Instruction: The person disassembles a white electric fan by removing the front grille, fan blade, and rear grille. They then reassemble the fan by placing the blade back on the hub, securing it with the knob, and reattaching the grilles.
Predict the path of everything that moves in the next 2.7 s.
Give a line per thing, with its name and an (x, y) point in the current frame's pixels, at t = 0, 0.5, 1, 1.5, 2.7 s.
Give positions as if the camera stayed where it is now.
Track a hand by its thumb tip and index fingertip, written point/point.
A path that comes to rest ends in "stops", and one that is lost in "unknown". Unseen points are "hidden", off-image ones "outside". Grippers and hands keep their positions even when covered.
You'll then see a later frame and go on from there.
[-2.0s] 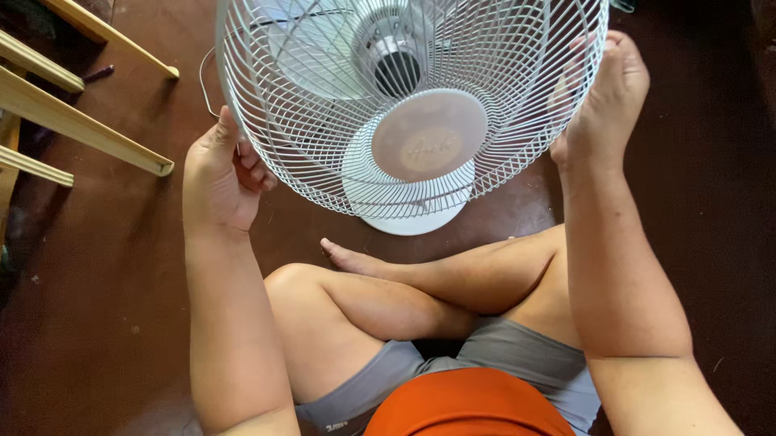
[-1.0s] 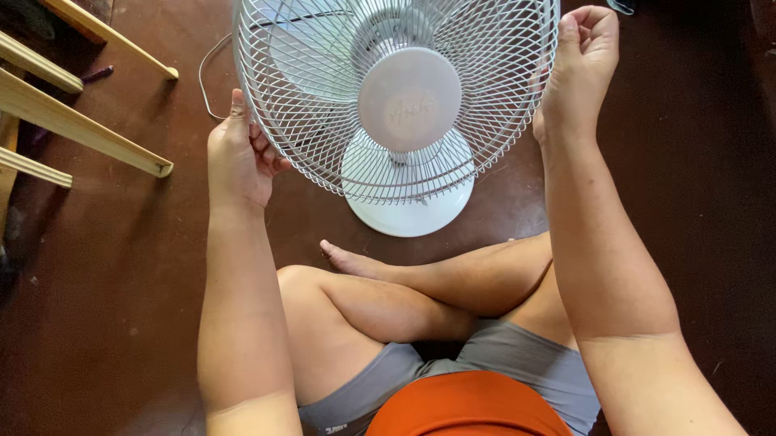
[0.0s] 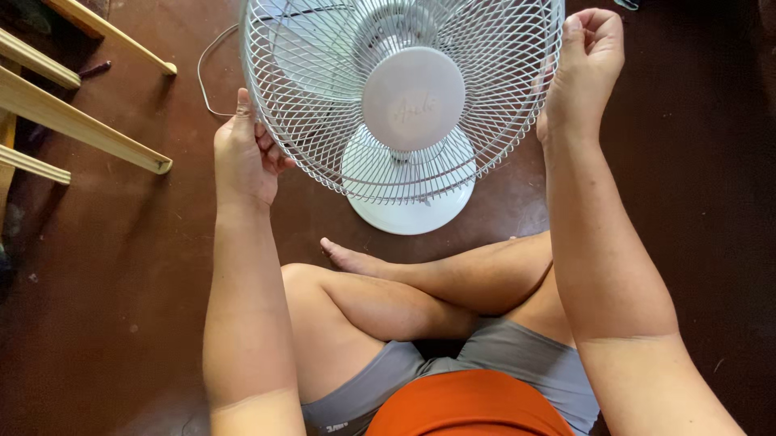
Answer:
left hand: (238, 88)/(255, 131) (242, 95)/(264, 130) (255, 103)/(274, 95) (256, 106)/(277, 95) (266, 125)/(275, 94)
right hand: (573, 18)/(570, 28) (564, 28)/(563, 38) (558, 42)/(551, 22) (553, 45)/(546, 25) (555, 40)/(547, 18)

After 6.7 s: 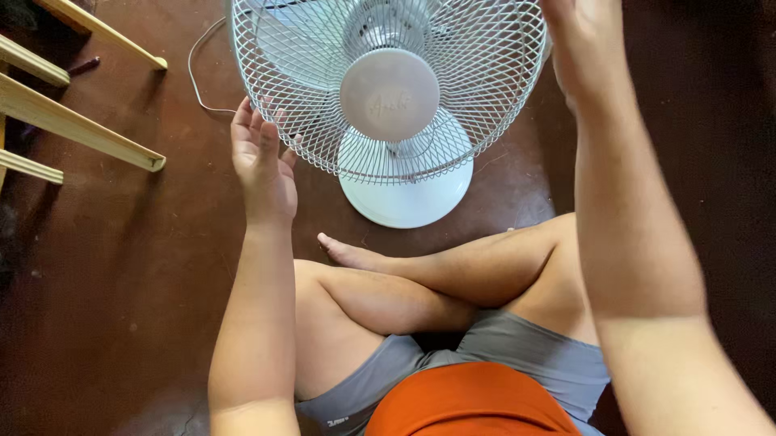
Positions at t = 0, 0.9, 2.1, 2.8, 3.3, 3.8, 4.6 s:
left hand: (266, 126)/(253, 96) (261, 182)/(264, 170) (276, 118)/(269, 90) (290, 125)/(269, 101) (292, 123)/(272, 100) (265, 121)/(254, 88) (250, 116)/(242, 98)
right hand: outside (566, 120)/(538, 121) (567, 23)/(533, 43) (562, 18)/(536, 18) (568, 19)/(540, 27) (563, 20)/(535, 34) (560, 18)/(535, 34)

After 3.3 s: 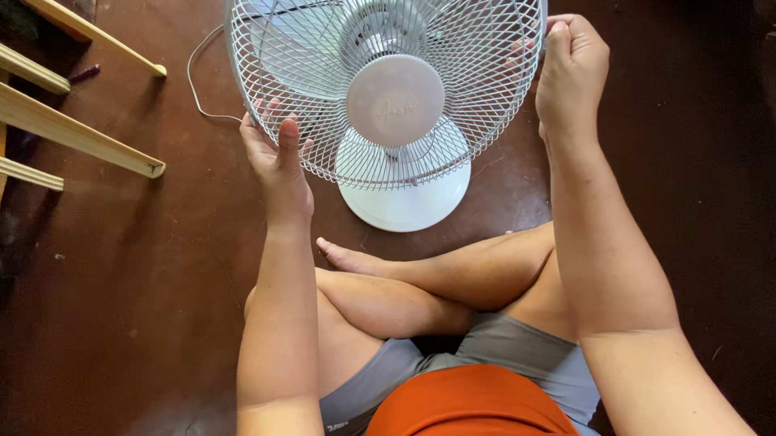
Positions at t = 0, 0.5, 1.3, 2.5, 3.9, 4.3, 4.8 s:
left hand: (285, 125)/(266, 102) (259, 124)/(248, 91) (243, 119)/(235, 100) (392, 170)/(421, 183) (262, 137)/(234, 115) (275, 135)/(248, 107) (275, 121)/(239, 92)
right hand: (561, 18)/(534, 26) (556, 19)/(529, 33) (553, 17)/(528, 34) (557, 15)/(532, 31) (552, 21)/(525, 36) (551, 23)/(524, 38) (553, 25)/outside

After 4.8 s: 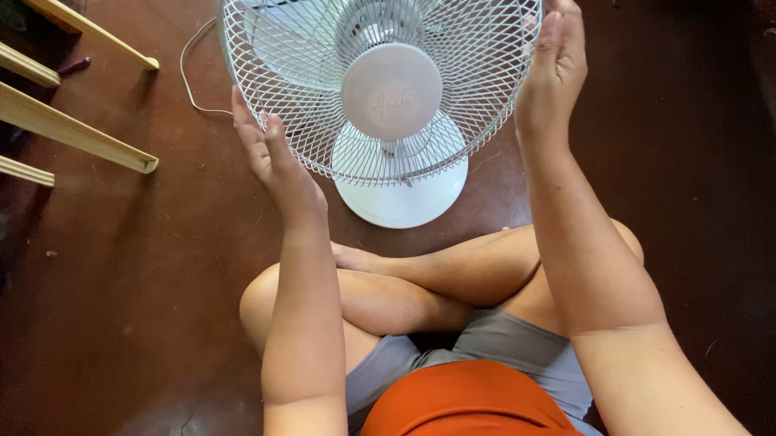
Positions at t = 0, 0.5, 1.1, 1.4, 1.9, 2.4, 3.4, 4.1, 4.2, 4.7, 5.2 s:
white wire front fan grille: (389, 82) (389, 76) (405, 109) (440, 180) (473, 228) (498, 183) (531, 145) stops
left hand: (273, 117)/(236, 88) (273, 117)/(231, 88) (262, 165)/(228, 123) (276, 232)/(261, 185) (355, 247)/(336, 221) (414, 197)/(389, 172) (476, 189)/(450, 163) (476, 187)/(451, 170) (475, 194)/(458, 181) (308, 98)/(324, 97) (306, 60)/(317, 51)
right hand: (553, 22)/outside (530, 19)/outside (604, 39)/outside (624, 131)/(604, 85) (603, 175)/(586, 151) (592, 157)/(584, 153) (604, 169)/(622, 146) (593, 168)/(607, 165) (604, 165)/(642, 144) (507, 93)/(510, 72) (394, 76)/(380, 52)

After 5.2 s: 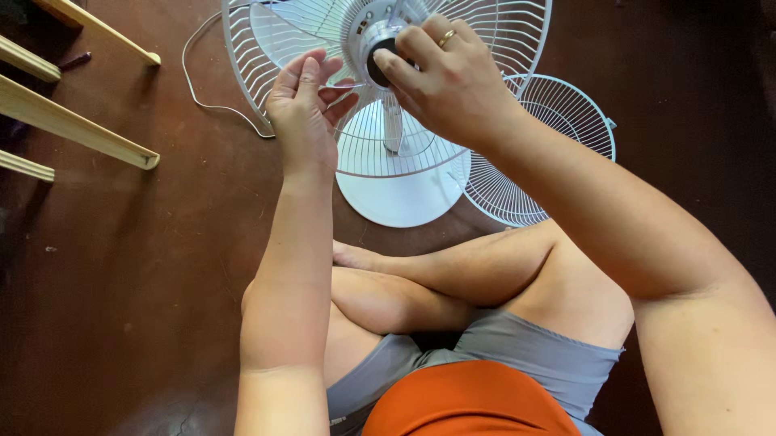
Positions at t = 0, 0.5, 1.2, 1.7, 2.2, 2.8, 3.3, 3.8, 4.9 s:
right hand: (397, 78)/(384, 54) (384, 79)/(411, 59) (394, 81)/(394, 54) (369, 73)/(413, 51) (400, 78)/(394, 52) (380, 83)/(406, 47) (381, 79)/(408, 50) (389, 86)/(395, 46) (399, 86)/(386, 58)

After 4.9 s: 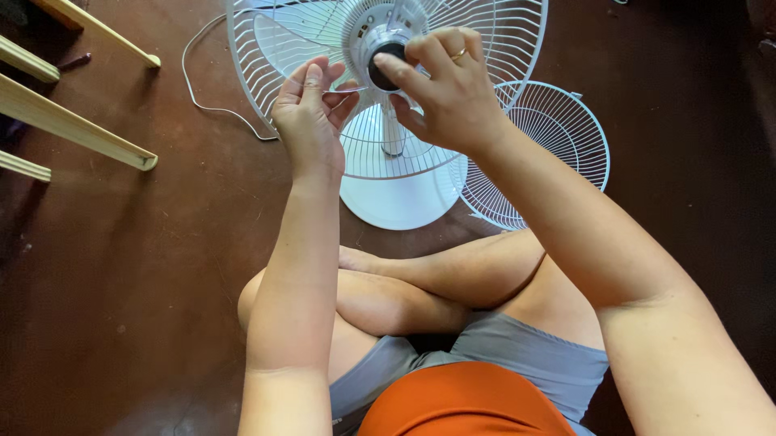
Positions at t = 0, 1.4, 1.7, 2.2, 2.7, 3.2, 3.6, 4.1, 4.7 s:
black round blade knob: (389, 67) (394, 64) (395, 68) (396, 68) (381, 195) (410, 191) (421, 188) (424, 191) (429, 192)
right hand: (401, 94)/(390, 67) (380, 82)/(414, 60) (383, 96)/(416, 52) (399, 87)/(398, 58) (392, 209)/(388, 188) (416, 197)/(417, 191) (426, 187)/(427, 187) (431, 188)/(428, 184) (580, 37)/(553, 50)

